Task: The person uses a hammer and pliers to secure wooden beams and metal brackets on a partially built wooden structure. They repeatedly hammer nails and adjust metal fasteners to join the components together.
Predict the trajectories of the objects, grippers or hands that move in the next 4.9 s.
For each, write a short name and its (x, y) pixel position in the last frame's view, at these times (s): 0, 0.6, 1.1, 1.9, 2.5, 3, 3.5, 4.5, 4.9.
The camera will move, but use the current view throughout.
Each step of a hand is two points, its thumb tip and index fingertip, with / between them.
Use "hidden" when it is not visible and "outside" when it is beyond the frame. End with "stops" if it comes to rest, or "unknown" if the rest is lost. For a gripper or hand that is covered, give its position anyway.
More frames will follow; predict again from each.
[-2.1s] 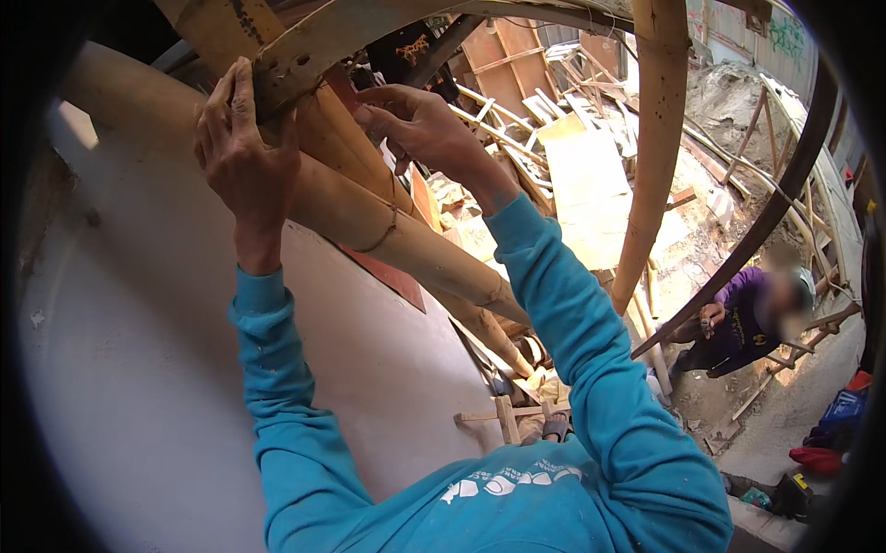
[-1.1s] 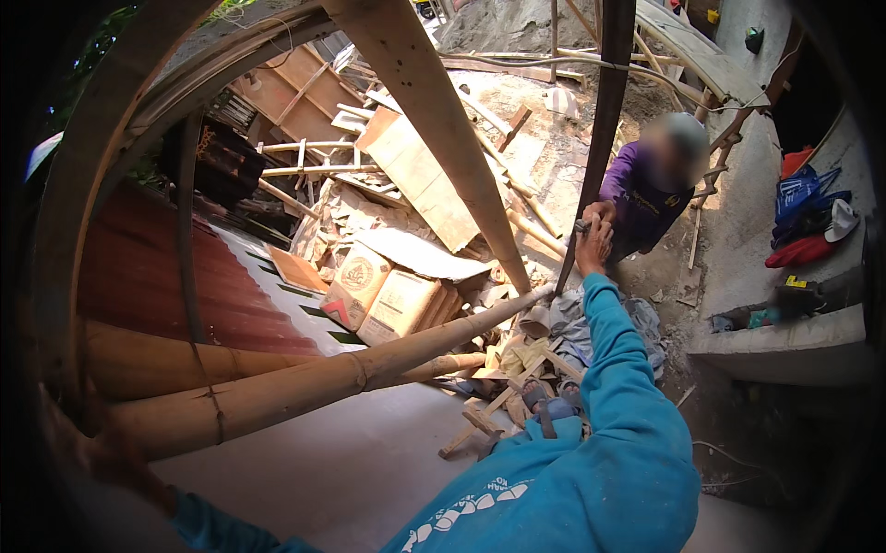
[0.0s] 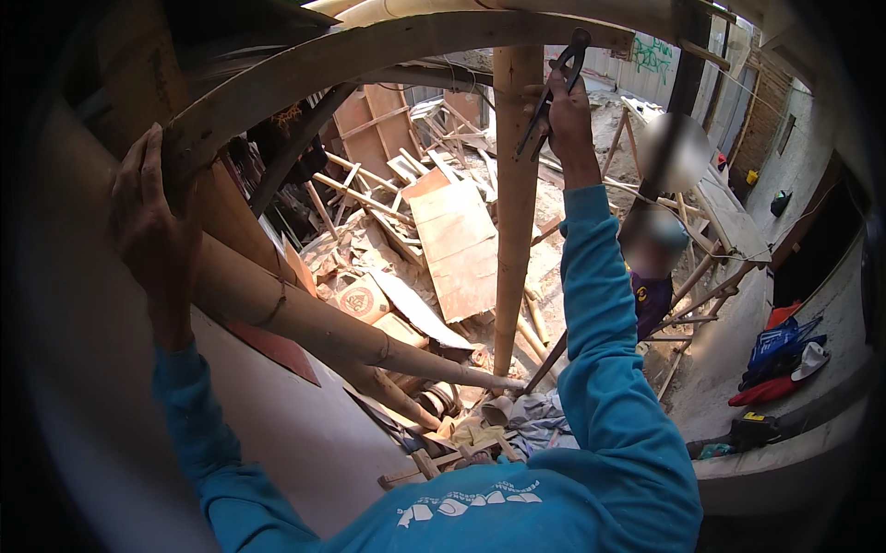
long dark metal pincers: (552, 88) (468, 296) (302, 190) (274, 160) (245, 209) (266, 167) (266, 207) (266, 178) (271, 169)
left hand: (190, 167)/(160, 124) (191, 169)/(154, 125) (182, 178)/(156, 125) (181, 173)/(156, 122) (169, 177)/(154, 127) (178, 180)/(165, 119) (175, 186)/(166, 119) (179, 176)/(158, 118) (168, 184)/(156, 118)
right hand: (553, 78)/(546, 76) (484, 308)/(472, 279) (359, 224)/(315, 172) (313, 179)/(299, 147) (266, 245)/(279, 254) (317, 196)/(307, 152) (297, 248)/(298, 203) (319, 204)/(314, 153) (312, 191)/(318, 162)

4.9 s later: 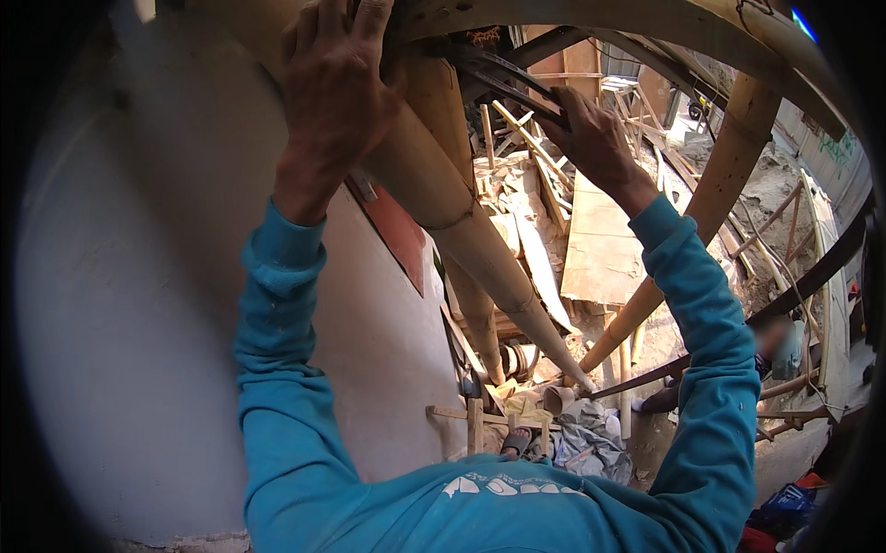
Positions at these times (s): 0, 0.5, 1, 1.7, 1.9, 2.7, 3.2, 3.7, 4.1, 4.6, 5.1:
long dark metal pincers: (504, 80) (483, 89) (501, 86) (503, 112) (494, 114) (498, 112) (479, 104) (527, 108) (515, 93) (525, 97) (531, 84)
left hand: (386, 44)/outside (380, 52)/outside (390, 41)/outside (398, 51)/outside (398, 56)/outside (413, 32)/outside (455, 93)/(410, 35) (521, 68)/(525, 88) (522, 62)/(527, 67) (528, 61)/(547, 71) (531, 66)/(542, 73)
right hand: (535, 122)/(553, 96) (482, 109)/(489, 76) (527, 124)/(530, 95) (554, 124)/(527, 144) (550, 125)/(508, 141) (559, 124)/(515, 127) (561, 86)/(549, 121) (720, 80)/(722, 62) (771, 107)/(777, 83) (600, 124)/(593, 97) (618, 72)/(606, 54)

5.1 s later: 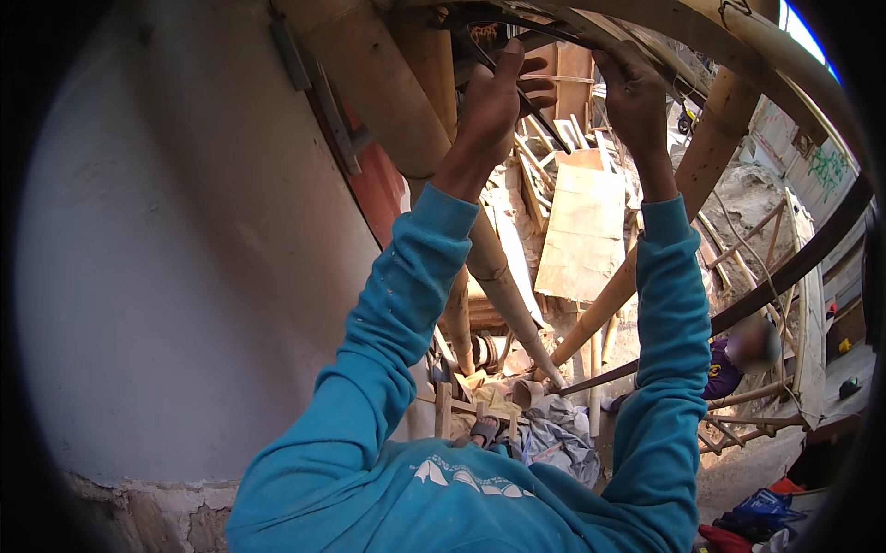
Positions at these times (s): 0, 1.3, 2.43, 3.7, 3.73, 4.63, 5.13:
long dark metal pincers: (512, 58) (493, 94) (481, 66) (477, 72) (475, 72) (471, 74) (454, 83)
left hand: (513, 41)/(524, 51) (472, 37)/(476, 54) (501, 41)/(512, 55) outside outside outside (373, 5)/outside
right hand: (593, 52)/(583, 36) (481, 121)/(501, 157) (520, 123)/(530, 115) (490, 119)/(491, 156) (492, 119)/(490, 156) (488, 127)/(510, 109) (474, 125)/(485, 111)

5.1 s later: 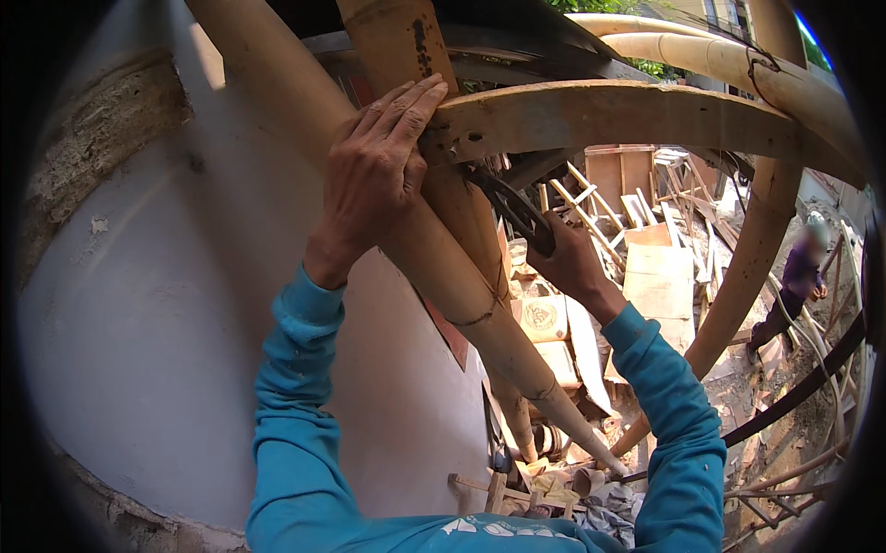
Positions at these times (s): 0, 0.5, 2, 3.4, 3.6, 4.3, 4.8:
long dark metal pincers: (509, 205) (497, 203) (500, 189) (517, 210) (513, 210) (536, 207) (541, 193)
left hand: (411, 148)/(442, 89) (413, 143)/(450, 85) (434, 140)/(471, 76) (451, 136)/(470, 88) (443, 139)/(470, 82) (545, 186)/(537, 177) (427, 139)/(405, 70)
right hand: (530, 249)/(541, 233) (520, 252)/(522, 217) (518, 223)/(521, 206) (574, 224)/(541, 215) (550, 241)/(537, 226) (576, 213)/(573, 211) (547, 242)/(553, 247)

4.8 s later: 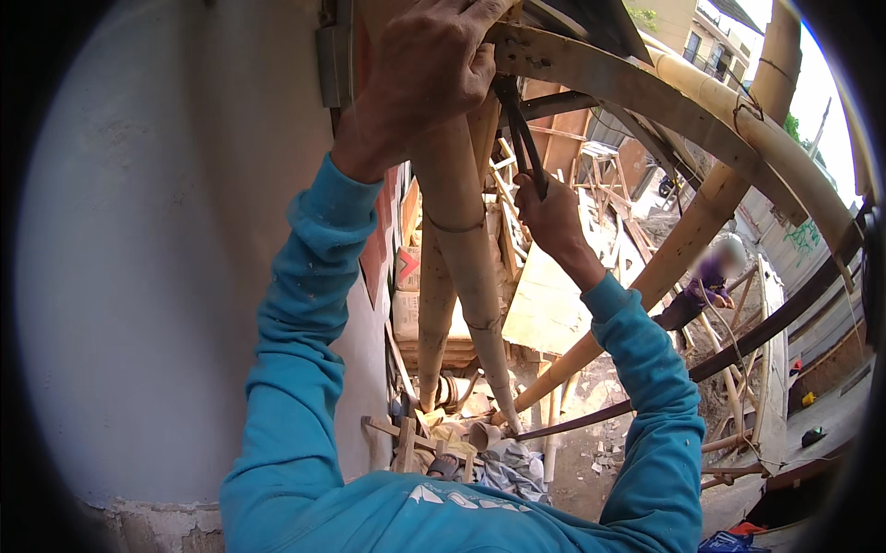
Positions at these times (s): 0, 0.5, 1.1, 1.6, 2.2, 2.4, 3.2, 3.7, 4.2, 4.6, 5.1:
long dark metal pincers: (522, 135) (521, 134) (528, 156) (541, 142) (520, 147) (512, 152) (513, 153) (518, 150) (522, 175) (579, 240) (647, 290)
left hand: (489, 47)/outside (490, 50)/(526, 7) (482, 41)/(519, 11) (484, 34)/(513, 18) (498, 31)/(522, 11) (486, 51)/(512, 27) (487, 55)/(522, 12) (496, 63)/(517, 14) (504, 22)/(505, 9) (492, 8)/(502, 2) (476, 11)/(496, 4)
right hand: (519, 179)/(519, 186) (514, 166)/(513, 165) (521, 198)/(504, 188) (540, 193)/(567, 167) (507, 203)/(515, 186) (494, 213)/(498, 202) (488, 206)/(494, 194) (508, 208)/(485, 198) (528, 214)/(512, 183) (573, 289)/(570, 230) (623, 331)/(638, 280)

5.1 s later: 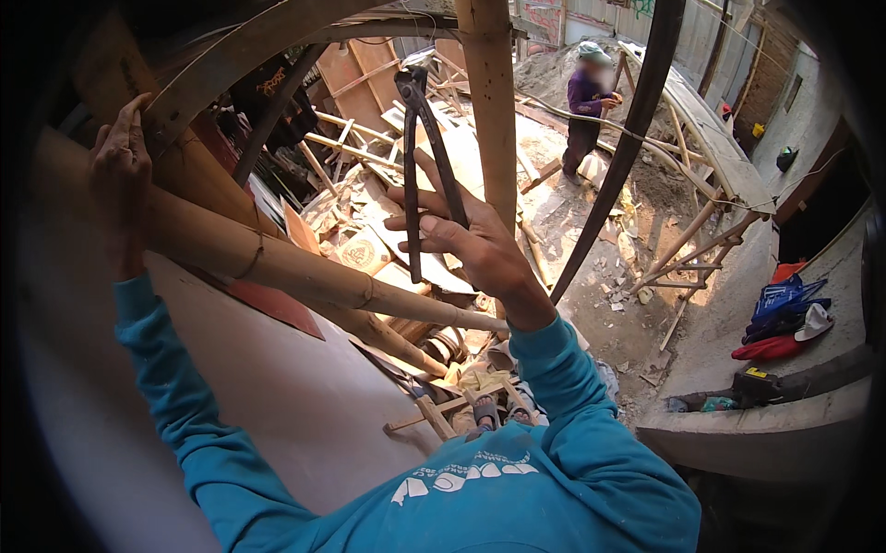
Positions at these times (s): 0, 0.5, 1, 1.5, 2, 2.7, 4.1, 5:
long dark metal pincers: (426, 166) (628, 29) (470, 89) (477, 151) (418, 263) (272, 135) (231, 105) (465, 282)
left hand: (134, 117)/(146, 92) (178, 145)/(160, 76) (174, 139)/(155, 82) (134, 167)/(124, 104) (123, 172)/(98, 113) unknown
right hand: (425, 223)/(417, 162) (574, 70)/(580, 10) (439, 156)/(430, 135) (452, 179)/(450, 156) (406, 281)/(405, 270) (268, 168)/(260, 166) (223, 136)/(207, 124) (452, 281)/(447, 293)

